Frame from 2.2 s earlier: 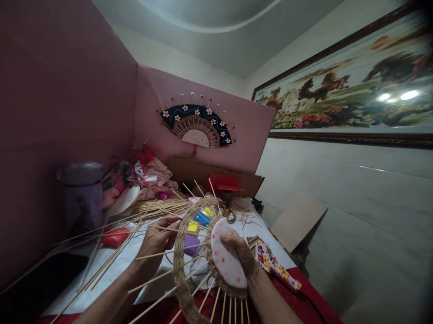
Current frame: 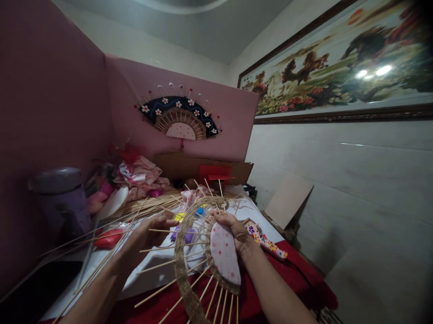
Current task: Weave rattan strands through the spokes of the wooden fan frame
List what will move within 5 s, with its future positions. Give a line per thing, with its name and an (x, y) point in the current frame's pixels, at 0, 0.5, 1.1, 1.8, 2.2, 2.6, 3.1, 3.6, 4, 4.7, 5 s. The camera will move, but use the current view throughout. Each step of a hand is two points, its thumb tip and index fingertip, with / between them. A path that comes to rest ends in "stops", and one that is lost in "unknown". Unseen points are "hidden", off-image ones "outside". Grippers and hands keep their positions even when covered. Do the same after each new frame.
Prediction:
woven fan frame with wooden spokes and pink dotted center: (208, 253) (208, 253) (208, 251) (209, 250) (209, 249) (209, 247) (212, 245) (213, 243) stops
loose tan rattan strand: (166, 241) (165, 240) (172, 232) (176, 232) (176, 231) (173, 243) (163, 246) (167, 253) (165, 250) (173, 248) (173, 241)
left hand: (168, 218)/(174, 226) (171, 219)/(176, 224) (172, 225)/(173, 226) (176, 232)/(179, 230) (175, 231)/(177, 232) (176, 229)/(181, 231) (158, 210)/(177, 223) (164, 215)/(180, 228) (160, 216)/(178, 226) (167, 218)/(175, 224) (174, 227)/(177, 226)
right hand: (215, 219)/(212, 214) (216, 218)/(213, 213) (217, 219)/(215, 213) (218, 217)/(216, 210) (219, 217)/(216, 210) (220, 214)/(217, 209) (223, 212)/(221, 206) (224, 212)/(223, 206) stops

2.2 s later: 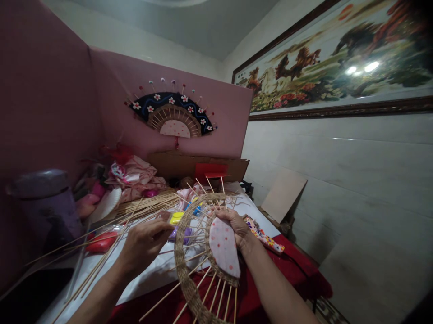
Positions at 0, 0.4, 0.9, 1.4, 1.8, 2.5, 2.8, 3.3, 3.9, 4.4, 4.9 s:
woven fan frame with wooden spokes and pink dotted center: (206, 248) (207, 246) (210, 244) (211, 242) (210, 243) (210, 241) stops
loose tan rattan strand: (173, 232) (169, 244) (159, 248) (163, 255) (162, 253) (170, 250) (170, 242) (170, 240) (171, 247) (172, 250) (173, 257)
left hand: (172, 232)/(174, 233) (172, 230)/(177, 231) (152, 211)/(173, 224) (159, 216)/(176, 228) (155, 218)/(174, 226) (162, 219)/(171, 225) (170, 228)/(173, 227) (169, 226)/(172, 227) (174, 232)/(176, 230) (174, 233)/(179, 231) (174, 232)/(180, 228)
right hand: (216, 215)/(213, 209) (217, 212)/(214, 207) (220, 210)/(218, 204) (221, 210)/(220, 204) (221, 209)/(220, 203) (222, 207)/(222, 202) (222, 207)/(221, 202) (221, 208)/(222, 202) stops

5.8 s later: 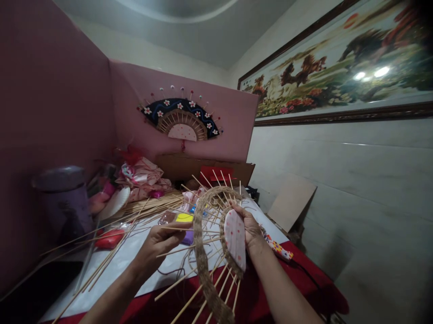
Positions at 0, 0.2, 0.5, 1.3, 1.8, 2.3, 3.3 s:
woven fan frame with wooden spokes and pink dotted center: (222, 240) (222, 241) (220, 238) (220, 236) (215, 232) (213, 233) (214, 224)
left hand: (188, 234)/(193, 227) (187, 235)/(194, 227) (189, 235)/(192, 228) (175, 225)/(192, 231) (181, 230)/(187, 225) (182, 230)/(184, 227) (182, 229)/(186, 229)
right hand: (231, 207)/(231, 201) (231, 207)/(231, 202) (233, 206)/(232, 201) (233, 206)/(233, 201) (234, 203)/(235, 199) (233, 205)/(235, 202) (233, 196)/(233, 192)

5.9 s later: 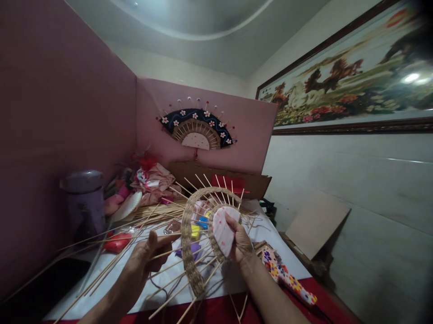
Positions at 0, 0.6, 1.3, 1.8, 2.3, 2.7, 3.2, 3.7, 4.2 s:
woven fan frame with wooden spokes and pink dotted center: (210, 230) (212, 227) (209, 229) (211, 227) (219, 224) (222, 223) (223, 224) (223, 224) (215, 231)
loose tan rattan strand: (162, 289) (171, 304) (176, 306) (179, 301) (185, 287) (173, 293) (170, 287) (173, 289) (176, 298)
left hand: (155, 231)/(178, 237) (172, 246)/(173, 248) (174, 255)/(179, 250) (175, 257)/(181, 249) (179, 254)/(181, 246) (165, 251)/(179, 242) (159, 240)/(178, 245) (176, 250)/(183, 246) (193, 265)/(191, 272)
right hand: (224, 215)/(219, 215) (228, 215)/(227, 213) (226, 216)/(225, 214) (227, 215)/(226, 214) (235, 213)/(234, 211) (238, 214)/(235, 211) (238, 213)/(234, 213) (238, 214)/(234, 213) (231, 217)/(225, 215)

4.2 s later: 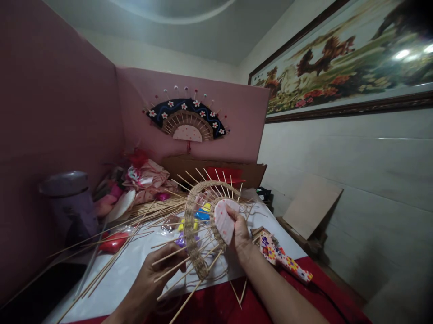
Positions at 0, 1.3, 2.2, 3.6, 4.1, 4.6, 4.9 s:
woven fan frame with wooden spokes and pink dotted center: (212, 222) (216, 216) (215, 213) hidden (219, 215) stops
loose tan rattan strand: (174, 293) (176, 290) (185, 279) (176, 282) (181, 293) (187, 292) (193, 276)
left hand: (189, 258)/(188, 265) (177, 258)/(181, 242) (177, 260)/(183, 251) (158, 250)/(176, 247) (156, 255)/(187, 258) (180, 252)/(190, 250) (184, 265)/(189, 257)
right hand: (226, 208)/(221, 206) (232, 205)/(228, 205) (233, 203)/(232, 202) unknown

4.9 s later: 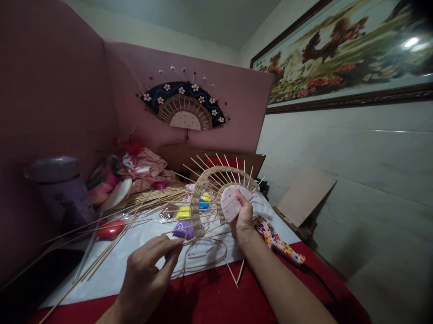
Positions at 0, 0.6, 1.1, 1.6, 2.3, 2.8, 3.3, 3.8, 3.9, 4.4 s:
woven fan frame with wooden spokes and pink dotted center: (218, 201) (216, 201) (215, 202) (214, 203) (210, 206) (210, 207) (213, 206) (207, 211) (209, 210) (213, 206)
loose tan rattan strand: (191, 260) (203, 286) (203, 289) (202, 291) (195, 282) (180, 291) (178, 292) (174, 295) (174, 295) (173, 291)
left hand: (182, 250)/(187, 243) (178, 256)/(191, 245) (184, 252)/(189, 243) (186, 244)/(189, 240) (178, 238)/(177, 236) (170, 236)/(153, 251) (167, 236)/(156, 245) (174, 241)/(172, 240) (172, 239)/(170, 239) (165, 235)/(168, 225)
right hand: (238, 193)/(235, 190) (238, 192)/(235, 189) (237, 193)/(234, 190) (233, 196)/(229, 194) (227, 198)/(225, 197) (227, 199)/(224, 196) (227, 197)/(227, 195) (220, 199)/(218, 197) (222, 198)/(220, 197) (227, 198)/(226, 196)

